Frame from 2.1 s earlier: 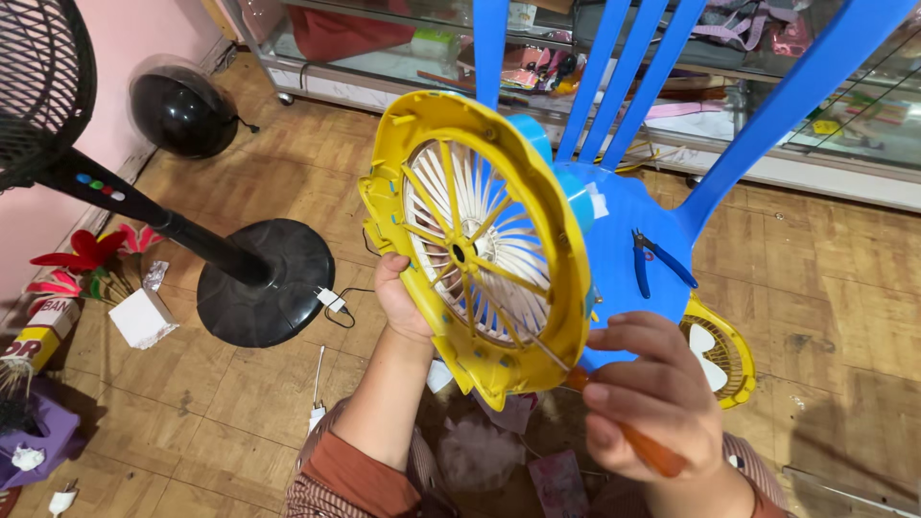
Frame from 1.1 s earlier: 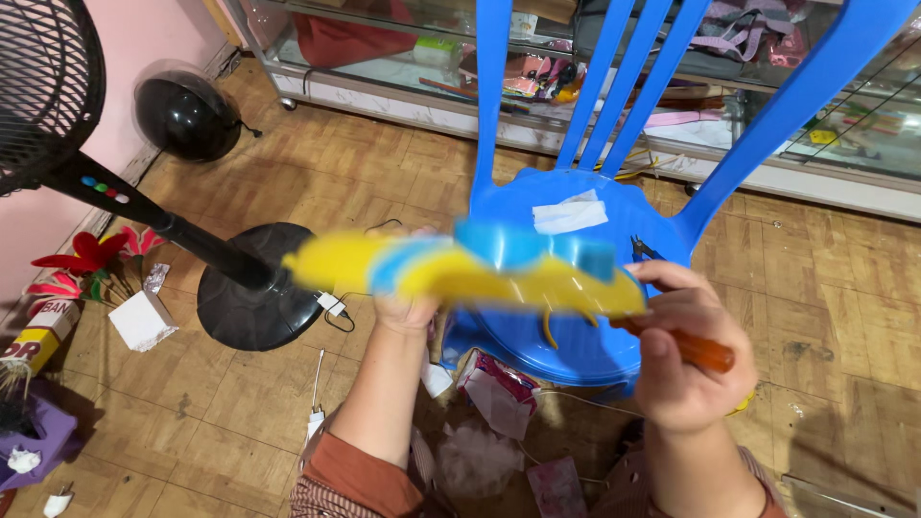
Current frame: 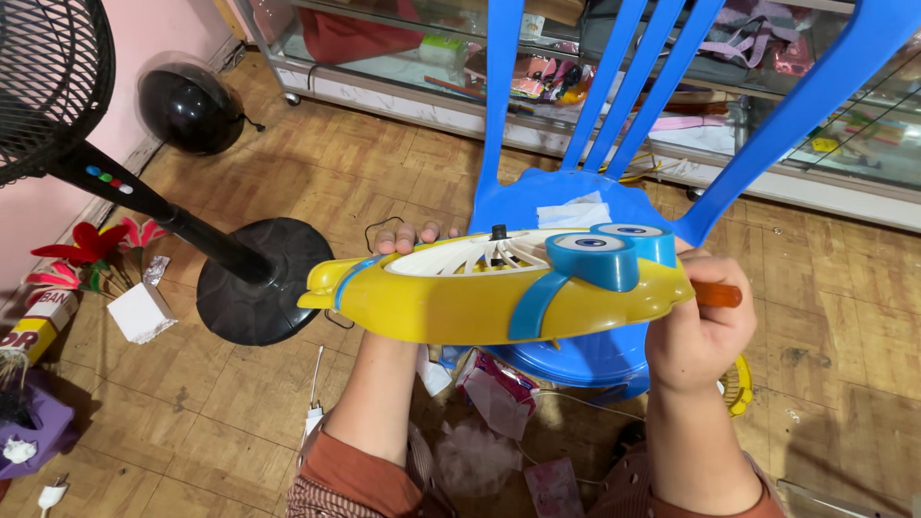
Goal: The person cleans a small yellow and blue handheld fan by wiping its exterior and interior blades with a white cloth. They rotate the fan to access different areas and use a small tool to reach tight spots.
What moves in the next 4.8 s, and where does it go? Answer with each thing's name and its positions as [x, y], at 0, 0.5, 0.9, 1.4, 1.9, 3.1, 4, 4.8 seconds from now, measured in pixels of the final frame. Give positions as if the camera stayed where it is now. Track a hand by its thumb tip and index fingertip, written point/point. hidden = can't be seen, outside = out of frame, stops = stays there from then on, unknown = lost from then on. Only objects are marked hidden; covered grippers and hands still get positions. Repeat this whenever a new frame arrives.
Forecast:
yellow and blue minion fan housing: [497, 285] [506, 300] [512, 303] [511, 293] [512, 294] [598, 299] [607, 345] [553, 253]
orange-handled screwdriver: [708, 294] [715, 292] [719, 292] [721, 290] [721, 291] hidden hidden [616, 326]
left hand: [378, 267]/[383, 253] [385, 278]/[387, 264] [390, 275]/[391, 267] [393, 273]/[393, 261] [395, 275]/[393, 263] [531, 369]/[549, 346] [536, 427]/[540, 382] [454, 302]/[462, 262]
right hand: [671, 273]/[668, 284] [665, 268]/[670, 280] [664, 269]/[673, 276] [668, 267]/[674, 287] [667, 268]/[673, 283] [668, 247]/[653, 238] [666, 324]/[654, 297] [583, 313]/[595, 301]

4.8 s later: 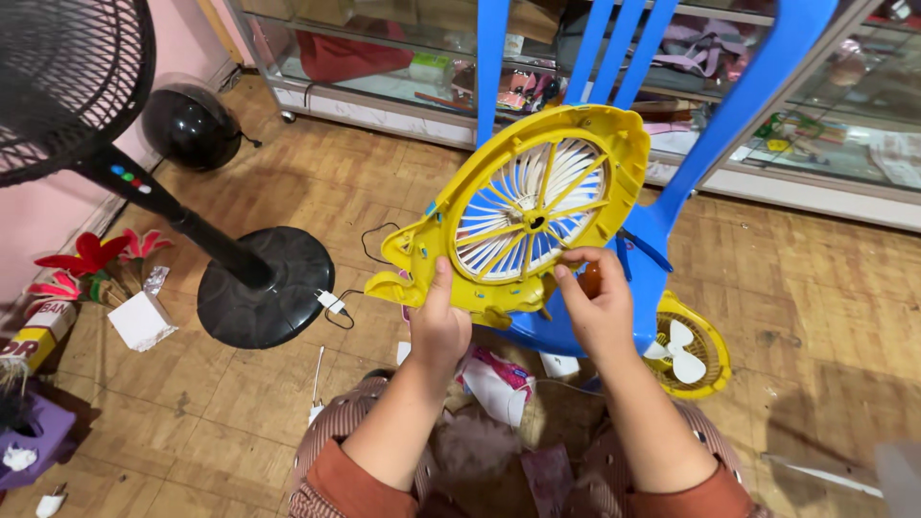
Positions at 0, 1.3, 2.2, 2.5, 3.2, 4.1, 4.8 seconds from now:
yellow and blue minion fan housing: [530, 216] [581, 229] [558, 254] [561, 250] [564, 256] [563, 248] [556, 254]
left hand: [443, 260]/[448, 227] [527, 284]/[525, 246] [508, 259]/[495, 221] [523, 274]/[517, 231] [524, 269]/[518, 246] [477, 244]/[470, 217] [479, 250]/[482, 225]
right hand: [559, 271]/[569, 260] [566, 258]/[572, 231] [538, 243]/[539, 217] [536, 262]/[536, 237] [533, 272]/[533, 247] [551, 251]/[555, 231] [551, 254]/[554, 233]

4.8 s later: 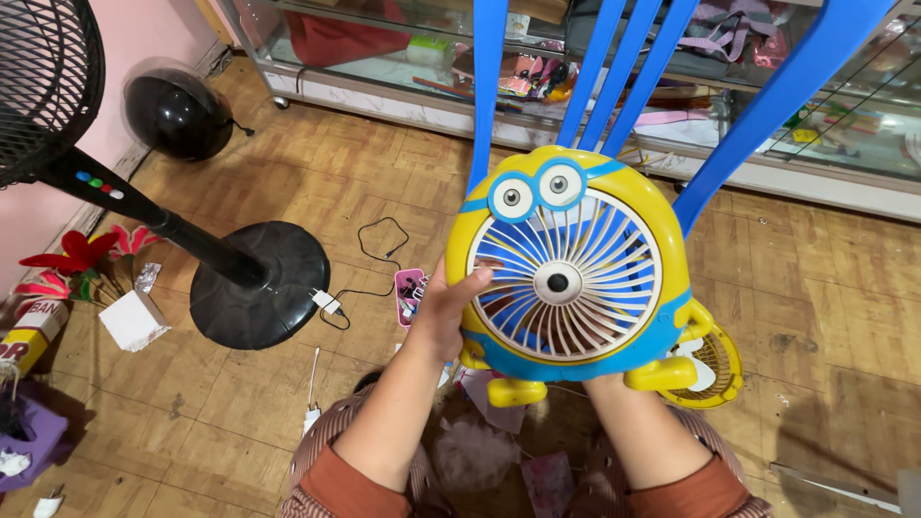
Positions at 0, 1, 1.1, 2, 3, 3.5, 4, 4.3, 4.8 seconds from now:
yellow and blue minion fan housing: [566, 273] [559, 287] [551, 284] [505, 258] [481, 243] [424, 202] [435, 205] [445, 207] [462, 206]
left hand: [482, 271]/[486, 241] [460, 274]/[491, 258] [454, 273]/[487, 249] [415, 268]/[438, 245] [387, 262]/[410, 233] [394, 249]/[382, 230] [401, 248]/[390, 228] [411, 247]/[400, 229] [408, 254]/[401, 234]
right hand: [560, 271]/[564, 248] [560, 315]/[557, 291] [559, 313]/[556, 289] [573, 297]/[568, 279] [529, 289]/[542, 234] [530, 294]/[583, 217] [576, 285]/[586, 265] [586, 280]/[599, 272] [616, 263]/[636, 243]

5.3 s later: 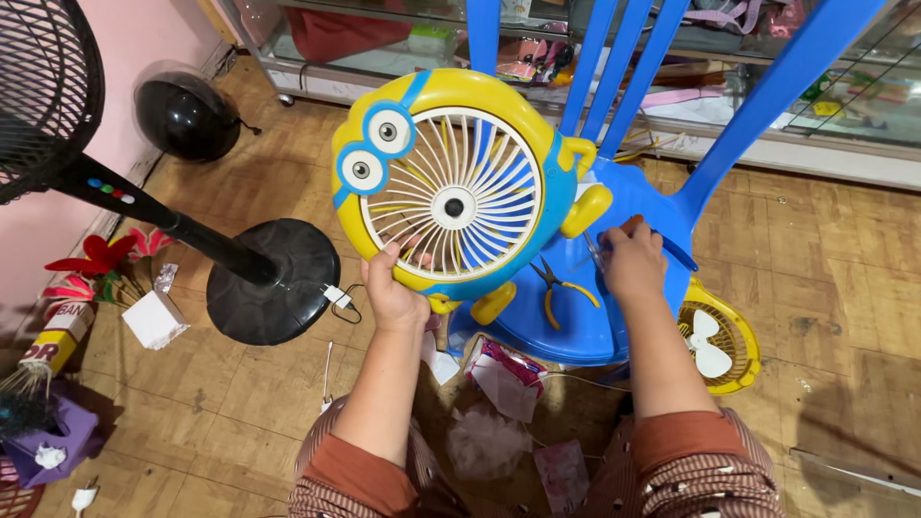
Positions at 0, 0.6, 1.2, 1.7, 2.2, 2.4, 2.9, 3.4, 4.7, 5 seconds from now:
yellow and blue minion fan housing: [453, 194] [447, 196] [453, 206] [467, 213] [483, 213] [482, 208] [468, 211] [453, 220] [453, 239] [446, 243]
orange-handled screwdriver: [630, 226] [633, 239] [642, 277] stops
clear-handled tester screwdriver: [594, 253] [639, 223] [710, 174] [590, 319] [574, 287] [551, 283] [522, 293] [586, 321] [558, 318] [554, 308]
left hand: [390, 249]/[388, 233] [369, 252]/[383, 224] [373, 261]/[391, 219] [386, 263]/[402, 220] [399, 257]/[407, 217] [400, 248]/[410, 214] [386, 252]/[402, 212] [373, 258]/[365, 204] [367, 271]/[342, 203] [361, 276]/[345, 215]
right hand: [606, 257]/[602, 242] [616, 248]/[625, 232] [714, 198]/[718, 187] [609, 333]/[635, 320] [583, 295]/[592, 274] [543, 303]/[556, 270] [522, 325]/[524, 293] [594, 330]/[612, 308] [563, 324]/[570, 302] [561, 325]/[562, 301]

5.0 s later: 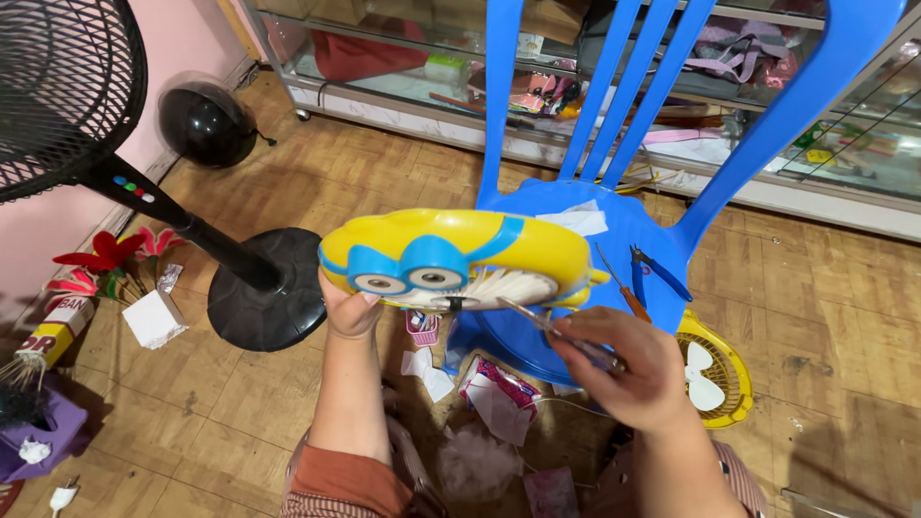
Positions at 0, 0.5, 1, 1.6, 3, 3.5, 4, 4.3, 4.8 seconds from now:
yellow and blue minion fan housing: [458, 263] [458, 261] [478, 257] [474, 274] [492, 256] [477, 251] [498, 243] [495, 236] [537, 206]
clear-handled tester screwdriver: [561, 332] [556, 305] [578, 318] [718, 305] [671, 298] [521, 372] [550, 349] [554, 330] [574, 305]
left hand: [374, 290]/[364, 230] [379, 290]/[374, 246] [387, 268]/[397, 232] [389, 260]/[418, 233] [412, 253]/[435, 229] [406, 263]/[428, 217] [416, 272]/[435, 231] [414, 268]/[432, 225] [458, 263]/[441, 214]
right hand: [566, 349]/[569, 326] [567, 324]/[563, 302] [571, 331]/[575, 307] [775, 330]/[740, 326] [679, 290]/[672, 281] [503, 403]/[521, 379] [541, 362]/[552, 338] [561, 342]/[559, 329] [566, 316]/[572, 302]

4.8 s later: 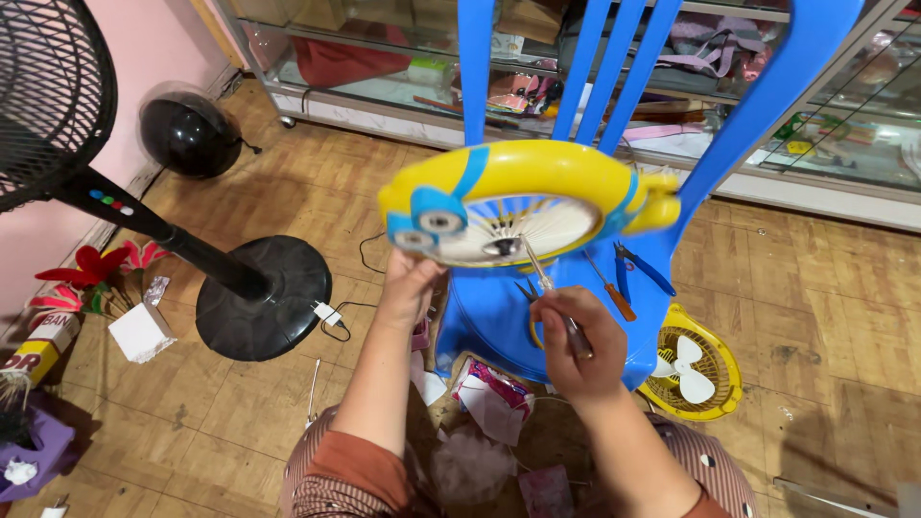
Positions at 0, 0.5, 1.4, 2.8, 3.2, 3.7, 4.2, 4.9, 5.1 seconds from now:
yellow and blue minion fan housing: [518, 204] [517, 219] [526, 245] [531, 278] [532, 273] [525, 260] [518, 257] stops
clear-handled tester screwdriver: [554, 299] [587, 314] [578, 321] [616, 323] [611, 319] [604, 300] [589, 282] [588, 274] [591, 272]
left hand: [442, 264]/[423, 216] [457, 274]/[439, 235] [457, 275]/[434, 258] [463, 294]/[438, 276] [461, 291]/[441, 267] [466, 288]/[443, 267] [475, 276]/[450, 262] [472, 263]/[454, 259] [471, 264]/[454, 257]
right hand: [547, 311]/[552, 297] [599, 316]/[600, 316] [584, 326]/[592, 326] [604, 296]/[606, 305] [601, 294]/[603, 306] [586, 275]/[588, 289] [586, 262]/[582, 276] [595, 253]/[588, 269] [597, 251]/[591, 268]

